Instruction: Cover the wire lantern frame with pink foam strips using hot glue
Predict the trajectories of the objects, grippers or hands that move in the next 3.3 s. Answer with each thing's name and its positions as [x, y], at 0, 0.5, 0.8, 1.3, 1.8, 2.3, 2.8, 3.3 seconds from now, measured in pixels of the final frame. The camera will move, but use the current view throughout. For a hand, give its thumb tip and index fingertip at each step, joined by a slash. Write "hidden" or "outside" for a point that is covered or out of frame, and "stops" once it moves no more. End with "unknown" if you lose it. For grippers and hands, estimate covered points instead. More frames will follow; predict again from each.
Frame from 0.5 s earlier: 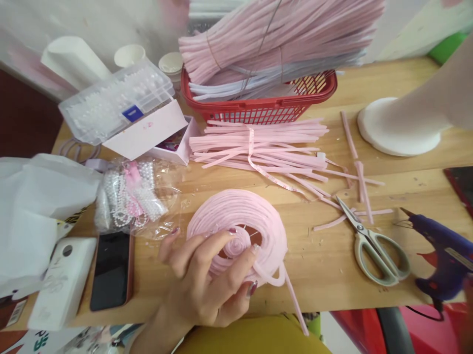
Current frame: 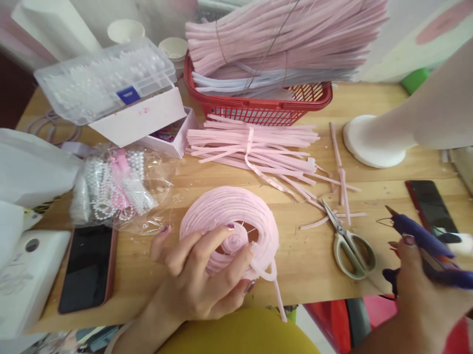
pink strip-covered wire lantern: [230, 237] [223, 237] stops
blue hot glue gun: [392, 267] [343, 290] [328, 286] [326, 283] [325, 279] [341, 316] [345, 310] [345, 309]
long pink foam strip: [278, 292] [264, 294] [260, 295] [258, 294] [258, 297] [253, 307] stops
left hand: [245, 276]/[246, 251] [238, 272]/[254, 259] [232, 268]/[250, 257] [233, 269]/[250, 254] stops

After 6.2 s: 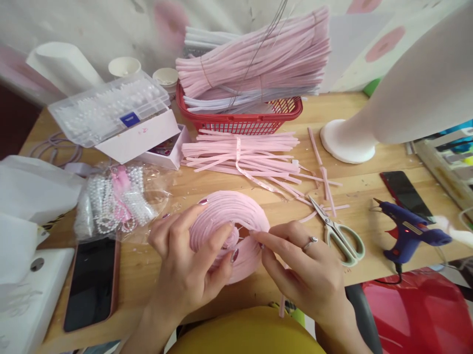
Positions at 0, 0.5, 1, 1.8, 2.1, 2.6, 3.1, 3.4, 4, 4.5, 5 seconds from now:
pink strip-covered wire lantern: [229, 236] [229, 235] [229, 234] [230, 237] [230, 238] [229, 240] [224, 249] [225, 242] [233, 256] [237, 249] [243, 252]
long pink foam strip: [282, 305] [282, 301] [282, 298] [284, 295] [282, 297] [276, 302] [277, 317] [278, 315] [236, 205] [256, 198] [264, 203]
left hand: [224, 247]/[228, 226] [225, 248]/[230, 225] [222, 248]/[229, 226] [220, 245]/[227, 225] [221, 246]/[228, 227] [222, 246]/[231, 225] [217, 261]/[190, 217] [225, 271]/[184, 221] [205, 216]/[224, 206] [253, 201]/[261, 186] [260, 208]/[254, 209]
right hand: [272, 244]/[252, 237] [268, 238]/[253, 231] [267, 237]/[254, 229] [266, 237]/[254, 231] [266, 237]/[254, 234] [265, 235]/[253, 233] [273, 247]/[252, 233] [271, 244]/[251, 229] [264, 207]/[242, 209] [263, 200]/[254, 196] [271, 203]/[266, 199]

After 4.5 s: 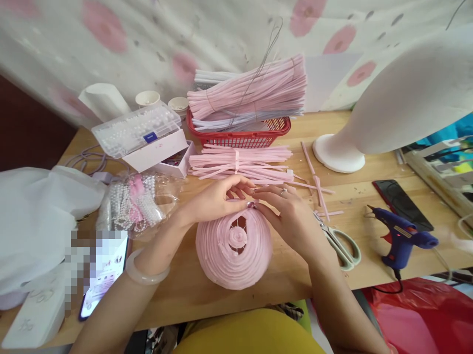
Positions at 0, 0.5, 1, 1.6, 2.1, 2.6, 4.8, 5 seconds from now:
pink strip-covered wire lantern: [234, 245] [238, 244] [246, 245] [223, 249] [228, 244] [227, 242] [230, 246] [228, 247]
blue hot glue gun: [401, 236] [401, 236] [401, 236] [401, 236] [401, 236] [401, 236] hidden [316, 240]
long pink foam strip: [251, 201] [257, 203] [315, 185] [258, 195] [216, 187] [213, 188] [242, 195] [238, 196]
left hand: [248, 202]/[255, 190] [252, 206]/[248, 208] [247, 211]/[249, 202] [226, 213]/[224, 205] [208, 224]/[212, 218] [206, 219]/[216, 220] [222, 222]/[226, 213] [220, 222]/[224, 215]
right hand: [257, 202]/[249, 199] [262, 203]/[258, 200] [259, 198]/[254, 198] [222, 302]/[244, 227] [266, 253]/[280, 202] [259, 245]/[254, 230] unknown

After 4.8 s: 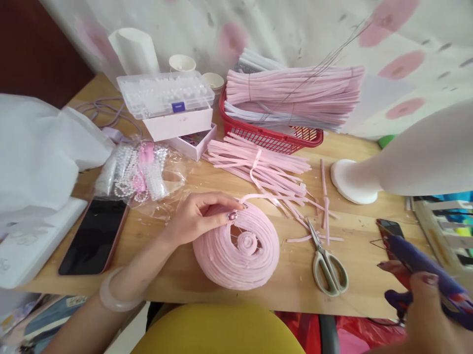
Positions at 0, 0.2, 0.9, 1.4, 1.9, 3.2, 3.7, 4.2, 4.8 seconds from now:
pink strip-covered wire lantern: [236, 246] [234, 246] [224, 250] [224, 250] [224, 251] [223, 252] [229, 254] [234, 254] [228, 256]
blue hot glue gun: hidden [377, 281] [274, 246] [268, 247] [263, 243] [293, 227] [402, 267] [392, 272] [392, 272]
long pink foam strip: [262, 197] [258, 197] [243, 193] [243, 195] [244, 194] [245, 196] [265, 195] [294, 268] [308, 327]
left hand: [232, 218]/[241, 211] [230, 217]/[238, 213] [224, 218]/[235, 215] [224, 219]/[234, 216] [224, 219]/[234, 216] [224, 219]/[233, 210] [234, 217]/[248, 197] [242, 228]/[262, 232] [238, 226]/[251, 225]

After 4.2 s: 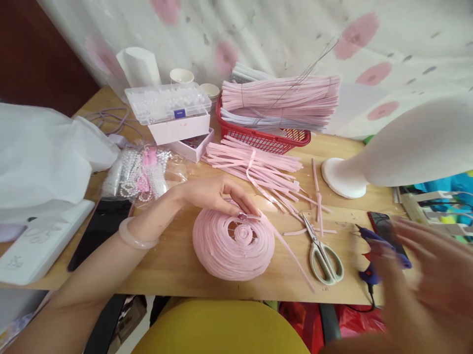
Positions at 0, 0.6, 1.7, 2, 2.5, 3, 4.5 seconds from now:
long pink foam strip: [287, 249] [299, 293] [316, 300] [317, 292] [307, 296] [300, 297] [318, 285]
left hand: [240, 218]/[258, 220] [237, 215]/[249, 214] [223, 254]/[225, 229] [223, 253]/[223, 230] [219, 252]/[225, 235] [220, 253]/[224, 230] [241, 211]/[246, 214]

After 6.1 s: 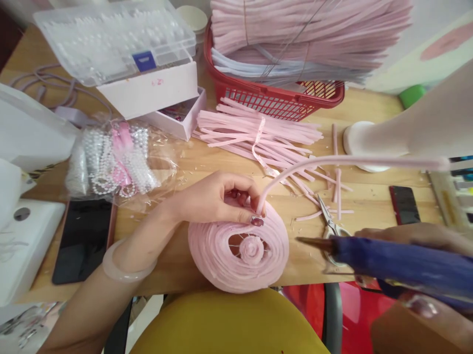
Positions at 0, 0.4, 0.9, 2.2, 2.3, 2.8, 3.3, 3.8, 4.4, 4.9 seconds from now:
pink strip-covered wire lantern: [239, 248] [233, 247] [233, 247] [237, 245] [238, 245] [248, 236] [250, 233] [250, 235] [245, 249] [238, 256]
blue hot glue gun: [403, 265] [364, 250] [367, 251] [369, 262] [368, 263] [362, 278] [355, 303] [358, 304] [348, 318] [418, 251]
long pink foam strip: [344, 159] [335, 156] [331, 159] [344, 156] [344, 157] [344, 160] [338, 159] [339, 158] [347, 173] [357, 228]
left hand: [258, 222]/[254, 216] [257, 220]/[253, 217] [257, 219]/[254, 216] [256, 220]/[255, 216] [256, 221]/[256, 217] [258, 221]/[258, 216] [259, 223]/[259, 217] [257, 222]/[258, 216] [261, 219]/[256, 216] [268, 229]/[266, 222]
right hand: [406, 279]/[358, 245] [328, 267]/[316, 244] [321, 265]/[334, 253] [335, 277]/[356, 263] [333, 279]/[354, 263] [336, 264]/[338, 258] [334, 292]/[332, 265] [328, 289]/[339, 272] [335, 300]/[350, 303] [405, 241]/[398, 247]

